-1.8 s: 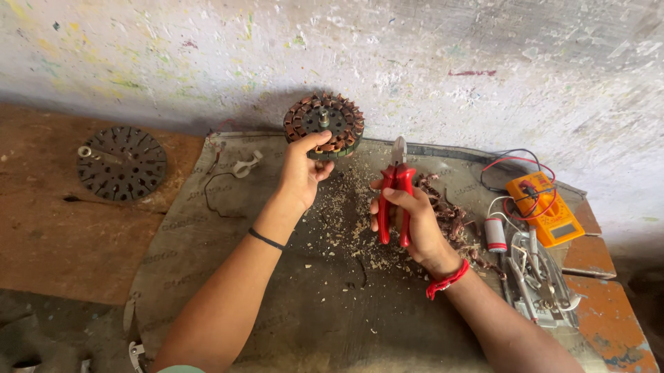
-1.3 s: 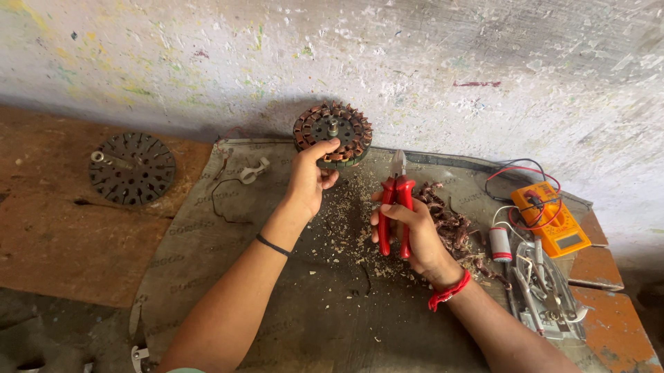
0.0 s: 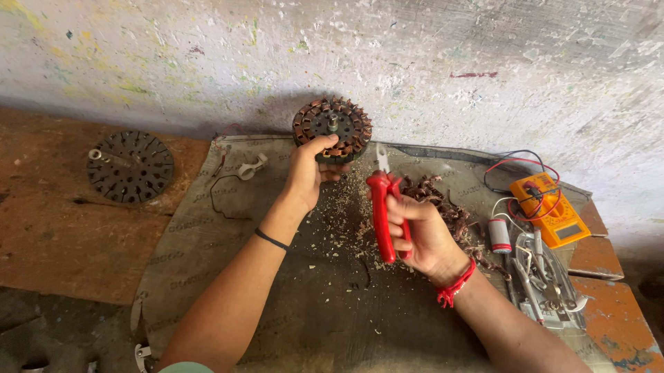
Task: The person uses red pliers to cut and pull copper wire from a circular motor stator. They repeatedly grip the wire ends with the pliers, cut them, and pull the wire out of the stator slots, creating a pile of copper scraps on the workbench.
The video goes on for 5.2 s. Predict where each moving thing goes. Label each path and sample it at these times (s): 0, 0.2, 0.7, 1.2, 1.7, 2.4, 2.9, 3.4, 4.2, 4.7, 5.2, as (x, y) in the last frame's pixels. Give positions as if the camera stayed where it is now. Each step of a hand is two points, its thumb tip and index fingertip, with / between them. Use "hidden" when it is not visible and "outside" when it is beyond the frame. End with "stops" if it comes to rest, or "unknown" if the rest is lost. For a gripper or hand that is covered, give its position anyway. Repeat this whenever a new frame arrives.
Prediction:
red-handled cutting pliers: (386, 194) (393, 180) (390, 194) (388, 203) (388, 200) (388, 203) (378, 203) (379, 205) (367, 204) (377, 203) (373, 198)
left hand: (331, 139)/(340, 142) (332, 135)/(345, 141) (332, 141)/(339, 142) (338, 148)/(341, 145) (338, 147)/(340, 142) (341, 155)/(343, 138) (330, 149)/(328, 125) (335, 159)/(339, 143) (324, 145)/(327, 130) (323, 142)/(331, 134) (338, 145)/(347, 137)
right hand: (391, 194)/(378, 190) (399, 185)/(379, 173) (417, 225)/(380, 189) (415, 235)/(378, 195) (407, 222)/(385, 187) (413, 230)/(380, 198) (400, 234)/(363, 194) (392, 228)/(373, 197) (391, 241)/(345, 204) (407, 238)/(358, 205) (397, 229)/(356, 194)

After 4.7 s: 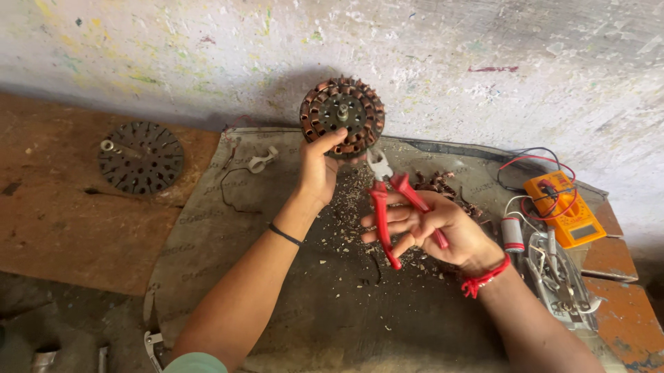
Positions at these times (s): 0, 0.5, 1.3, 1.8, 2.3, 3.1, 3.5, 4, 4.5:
motor stator with copper windings: (342, 116) (352, 115) (361, 118) (362, 121) (356, 120) (366, 133) (375, 134) (378, 137) (353, 125)
red-handled cutting pliers: (393, 197) (389, 192) (400, 201) (395, 206) (391, 202) (398, 202) (403, 210) (372, 229) (410, 190)
left hand: (341, 133)/(348, 126) (355, 136)/(365, 129) (366, 144)/(364, 128) (364, 149)/(361, 132) (359, 141)/(367, 130) (367, 149)/(371, 144) (379, 155)/(381, 151) (378, 148)/(383, 144) (355, 129)/(365, 130)
right hand: (424, 234)/(374, 198) (414, 224)/(371, 187) (398, 237)/(378, 211) (403, 238)/(374, 205) (410, 233)/(367, 202) (410, 195)/(381, 201) (396, 228)/(383, 214) (383, 260)/(351, 225) (407, 203)/(391, 180)

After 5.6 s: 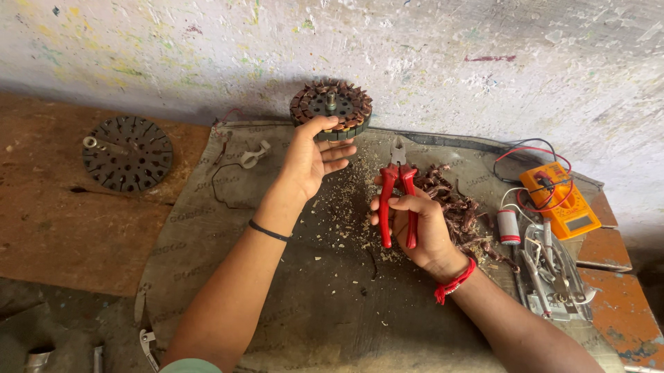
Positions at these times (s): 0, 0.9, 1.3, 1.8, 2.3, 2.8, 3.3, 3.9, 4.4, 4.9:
motor stator with copper windings: (331, 108) (330, 113) (328, 117) (337, 122) (351, 130) (351, 132) (355, 115) (354, 116) (343, 110) (336, 114)
red-handled cutting pliers: (398, 184) (397, 185) (386, 193) (384, 200) (388, 205) (392, 204) (399, 195) (399, 194) (389, 190) (383, 189)
left hand: (331, 122)/(344, 126) (333, 126)/(341, 124) (328, 129)/(333, 132) (337, 132)/(338, 133) (351, 144)/(350, 149) (353, 148)/(352, 153) (360, 149)/(363, 134) (356, 156)/(357, 131) (348, 142)/(346, 120) (347, 137)/(341, 123)
right hand: (395, 200)/(378, 179) (397, 213)/(376, 179) (398, 227)/(375, 189) (400, 228)/(380, 190) (405, 218)/(382, 194) (407, 218)/(388, 202) (406, 222)/(393, 200) (395, 216)/(415, 228) (368, 214)/(405, 226) (377, 209)/(391, 210)

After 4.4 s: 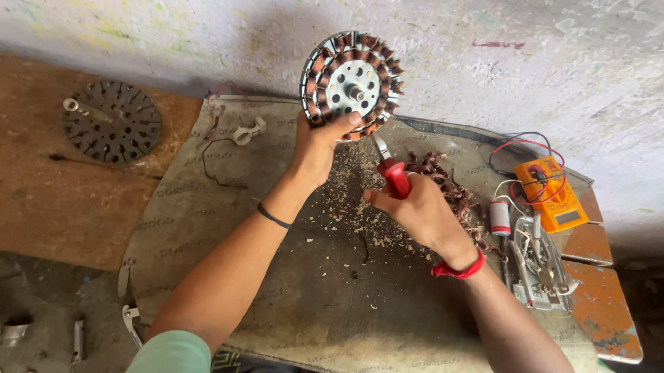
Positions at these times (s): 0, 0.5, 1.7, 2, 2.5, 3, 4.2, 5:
motor stator with copper windings: (351, 85) (343, 89) (353, 94) (362, 98) (349, 89) (336, 81) (323, 73) (341, 83)
red-handled cutting pliers: (393, 173) (385, 172) (387, 181) (388, 185) (384, 177) (379, 167) (377, 155) (384, 178)
left hand: (354, 120)/(353, 96) (353, 114)/(347, 99) (359, 122)/(359, 108) (364, 128)/(363, 127) (354, 117)/(354, 104) (345, 108)/(340, 93) (333, 98)/(327, 82) (346, 110)/(340, 97)
right hand: (370, 196)/(406, 210) (378, 192)/(392, 194) (392, 204)/(385, 205) (385, 205)/(397, 215) (356, 205)/(395, 213) (368, 183)/(384, 185) (375, 173)/(387, 181) (393, 205)/(369, 192)

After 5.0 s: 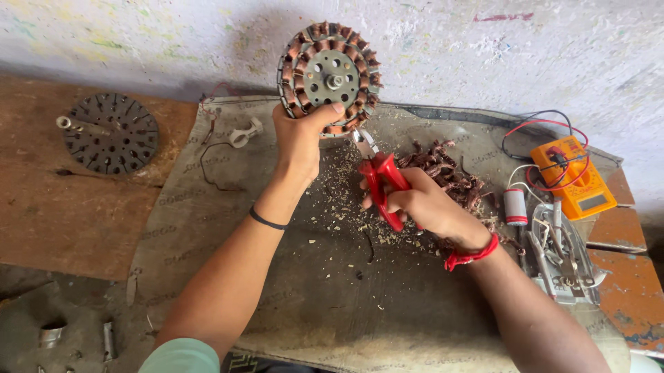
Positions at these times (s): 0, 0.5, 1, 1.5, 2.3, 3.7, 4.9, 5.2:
motor stator with copper windings: (329, 79) (343, 85) (338, 83) (334, 82) (333, 83) (340, 87) (315, 74) (314, 72)
red-handled cutting pliers: (381, 175) (383, 178) (381, 177) (383, 168) (382, 182) (378, 181) (376, 156) (378, 153)
left hand: (336, 107)/(330, 93) (350, 115)/(350, 103) (346, 112)/(344, 97) (341, 110)/(337, 93) (340, 110)/(337, 99) (346, 114)/(346, 103) (327, 101)/(320, 89) (328, 100)/(321, 87)
right hand: (391, 202)/(367, 190) (388, 202)/(383, 207) (354, 197)/(375, 211) (387, 182)/(395, 179) (391, 205)/(370, 200) (355, 197)/(373, 208) (369, 174)/(387, 176) (390, 170)/(391, 159)

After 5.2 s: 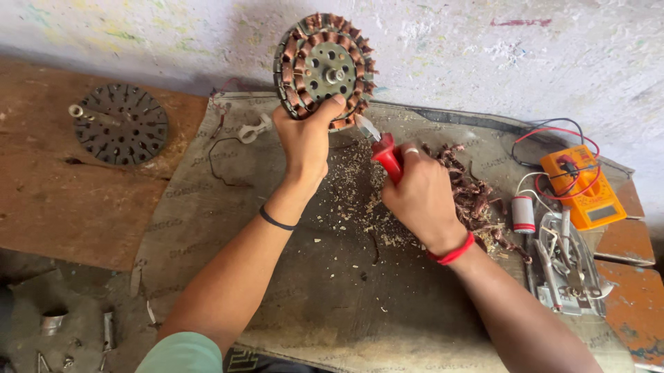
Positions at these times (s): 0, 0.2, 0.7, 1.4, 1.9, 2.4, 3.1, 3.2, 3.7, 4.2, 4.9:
motor stator with copper windings: (326, 72) (332, 74) (357, 90) (359, 86) (338, 80) (332, 72) (327, 68) (327, 67) (343, 76) stops
red-handled cutting pliers: (386, 153) (390, 163) (397, 179) (393, 181) (382, 160) (385, 158) (382, 151) (381, 149) (390, 174) stops
left hand: (339, 99)/(332, 86) (343, 102)/(339, 91) (362, 119)/(363, 106) (364, 116)/(364, 106) (344, 107)/(344, 101) (342, 102)/(339, 93) (338, 96)/(331, 84) (338, 97)/(332, 81) (346, 105)/(343, 92) (350, 108)/(345, 91) (351, 107)/(349, 92)
right hand: (397, 170)/(398, 160) (390, 183)/(407, 191) (405, 204)/(395, 207) (371, 190)/(380, 203) (384, 173)/(391, 177) (390, 184)/(404, 193) (380, 168)/(391, 172) (383, 167)/(390, 169) (400, 213)/(378, 204) (398, 204)/(387, 201) (372, 194)/(376, 205)

